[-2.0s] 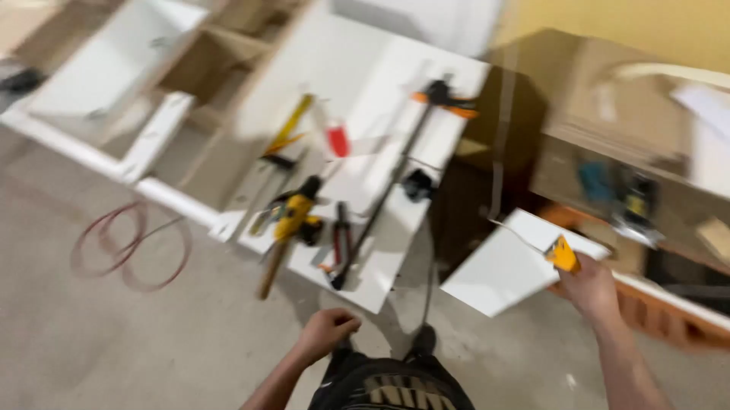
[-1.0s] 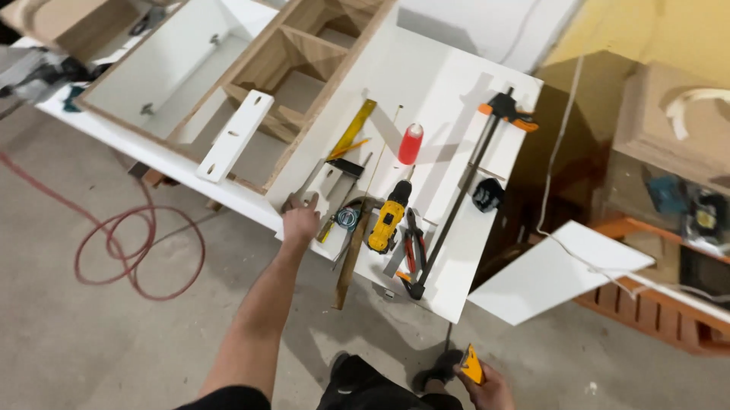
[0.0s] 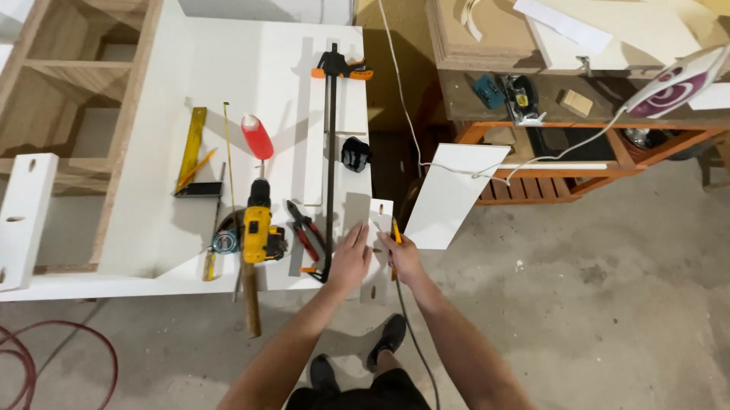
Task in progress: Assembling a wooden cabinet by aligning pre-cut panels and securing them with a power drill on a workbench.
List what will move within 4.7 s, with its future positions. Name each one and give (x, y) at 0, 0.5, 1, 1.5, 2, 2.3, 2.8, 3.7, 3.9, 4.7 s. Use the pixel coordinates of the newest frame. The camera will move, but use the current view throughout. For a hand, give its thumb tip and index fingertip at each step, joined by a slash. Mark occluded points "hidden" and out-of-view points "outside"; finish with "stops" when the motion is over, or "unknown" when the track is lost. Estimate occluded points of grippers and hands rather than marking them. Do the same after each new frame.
yellow scraper: (397, 241) (398, 233) (380, 309) (377, 309) (380, 300) (381, 288) (384, 279) (385, 238) (384, 241) (385, 218)
narrow white board with pocket holes: (378, 248) (372, 229) stops
right hand: (380, 234)/(384, 237) (398, 226)/(391, 232) (380, 299)/(372, 311) (377, 296)/(368, 309) (380, 292)/(373, 300) (380, 279)/(373, 287) (380, 272)/(377, 285) (383, 229)/(377, 243) (382, 232)/(376, 247) (381, 212)/(378, 220)

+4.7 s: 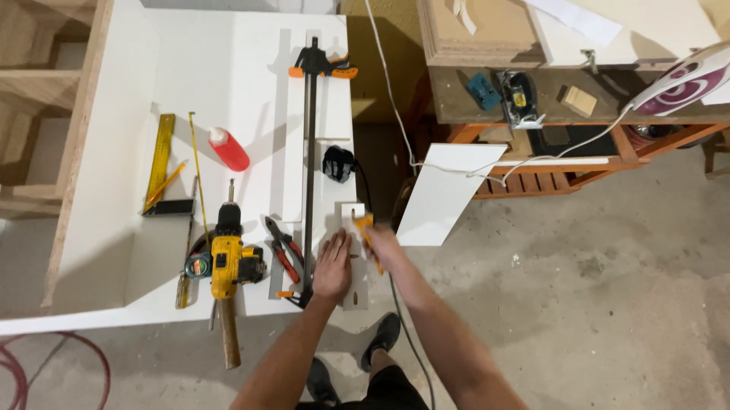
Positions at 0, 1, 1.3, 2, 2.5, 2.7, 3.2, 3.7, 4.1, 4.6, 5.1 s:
yellow scraper: (368, 237) (454, 96) stops
narrow white board with pocket holes: (355, 255) (356, 254) (354, 256) (378, 289) (331, 285) (345, 306) (358, 330) (380, 372) (353, 300) (355, 250) (357, 249)
black hand sander: (520, 99) (520, 99) (520, 99) (520, 99) (520, 99) (520, 99) (520, 99) (520, 99) (520, 99) (520, 99) (548, 104)
left hand: (348, 255)/(350, 234) (351, 252)/(352, 232) (349, 254)/(349, 233) (381, 294)/(374, 297) (316, 299)/(328, 283) (324, 304)/(339, 290) (344, 316)/(360, 319) (381, 369)/(389, 337) (356, 291)/(340, 261) (358, 242)/(339, 223) (353, 242)/(355, 225)
right hand: (365, 228)/(363, 235) (452, 92)/(458, 97) (383, 193)/(386, 205) (416, 210)/(392, 205) (350, 347)/(353, 326) (384, 363)/(392, 358) outside outside (456, 289)/(449, 296) (530, 116)/(543, 106) (551, 96)/(564, 91)

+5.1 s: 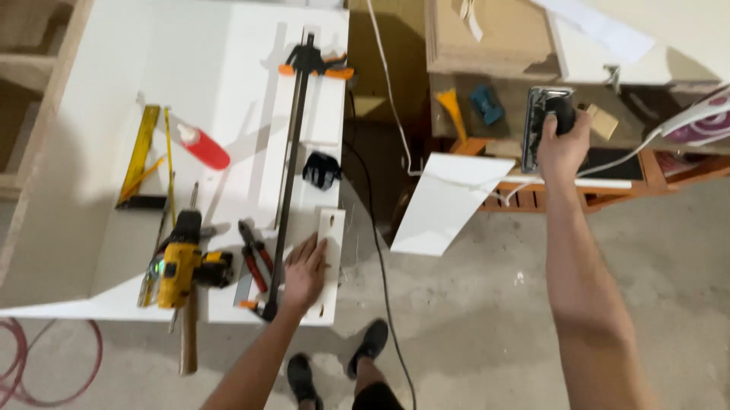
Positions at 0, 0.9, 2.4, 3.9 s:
black hand sander: (549, 128) (337, 234) (326, 333) (532, 124)
right hand: (552, 120)/(568, 115) (344, 215)/(349, 214) (340, 311)/(350, 307) (534, 111)/(542, 117)

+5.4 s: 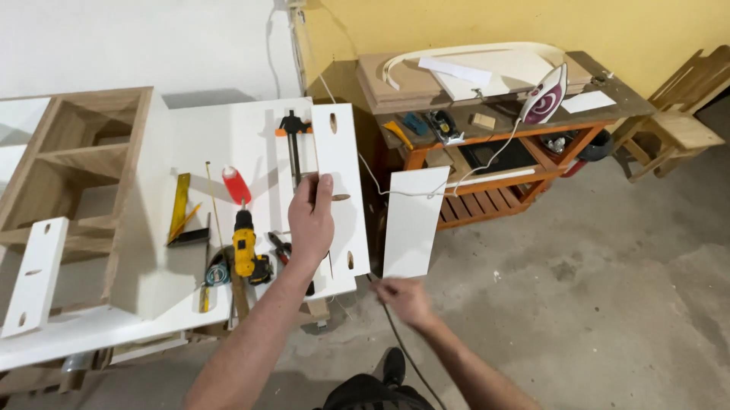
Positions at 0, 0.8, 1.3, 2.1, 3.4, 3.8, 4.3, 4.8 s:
narrow white board with pocket holes: (341, 194) (354, 289) (362, 259) (351, 249) (349, 245) stops
black hand sander: (445, 125) (445, 125) (445, 125) (445, 125) (390, 252) (371, 269) (369, 261) (361, 252)
left hand: (325, 175)/(334, 183) (356, 275)/(367, 266) (341, 268)/(339, 270) (348, 271)/(340, 228) stops
right hand: (377, 290)/(372, 288) (377, 269)/(370, 263) (368, 258)/(371, 261) (355, 253)/(355, 260) (394, 252)/(395, 255) (378, 263)/(377, 274) (369, 254)/(380, 261) (363, 247)/(368, 251)

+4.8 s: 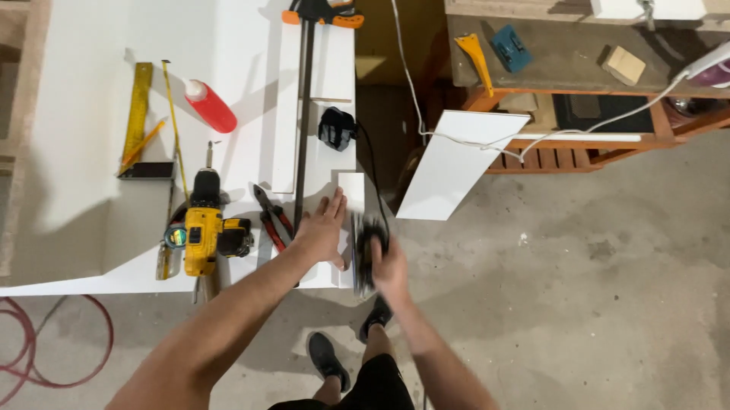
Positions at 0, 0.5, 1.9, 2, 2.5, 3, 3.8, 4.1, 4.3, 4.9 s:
black hand sander: (367, 253) (364, 211) (362, 227) (368, 252) (390, 315) (375, 271) (370, 198) (380, 224) (376, 199) (377, 194)
right hand: (373, 237)/(379, 236) (372, 200)/(378, 203) (366, 211)/(371, 216) (372, 243)/(380, 249) (392, 307)/(400, 303) (372, 276)/(385, 268) (362, 196)/(377, 197) (371, 229)/(386, 234) (362, 200)/(379, 202) (366, 193)/(379, 191)

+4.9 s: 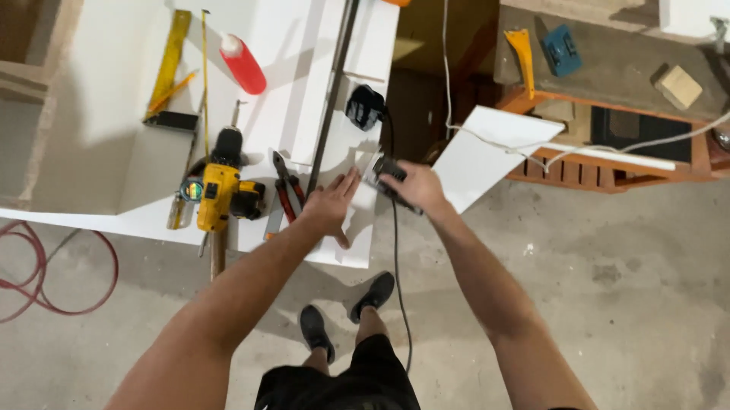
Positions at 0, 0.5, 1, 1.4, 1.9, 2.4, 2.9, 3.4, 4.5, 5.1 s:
yellow scraper: (524, 59) (524, 59) (524, 59) (524, 59) (521, 49) (388, 275) (353, 308) (358, 293) (414, 195) (516, 48)
black hand sander: (391, 180) (379, 273) (371, 265) (575, 127) (596, 80) stops
left hand: (345, 252)/(359, 178) (347, 249)/(358, 177) (345, 248)/(358, 177) (346, 249)/(359, 178) (330, 231)/(359, 180) (347, 256)/(359, 185) (345, 260)/(356, 190) (345, 260)/(356, 189) (347, 257)/(359, 186) (329, 224)/(359, 180)
right hand: (381, 177)/(394, 177) (375, 270)/(381, 271) (363, 257)/(378, 256) (589, 118)/(603, 120) (508, 61)/(537, 52) (390, 278)/(383, 280) (355, 303)/(344, 306) (358, 287)/(349, 291) (410, 188)/(404, 201) (512, 53)/(520, 54)

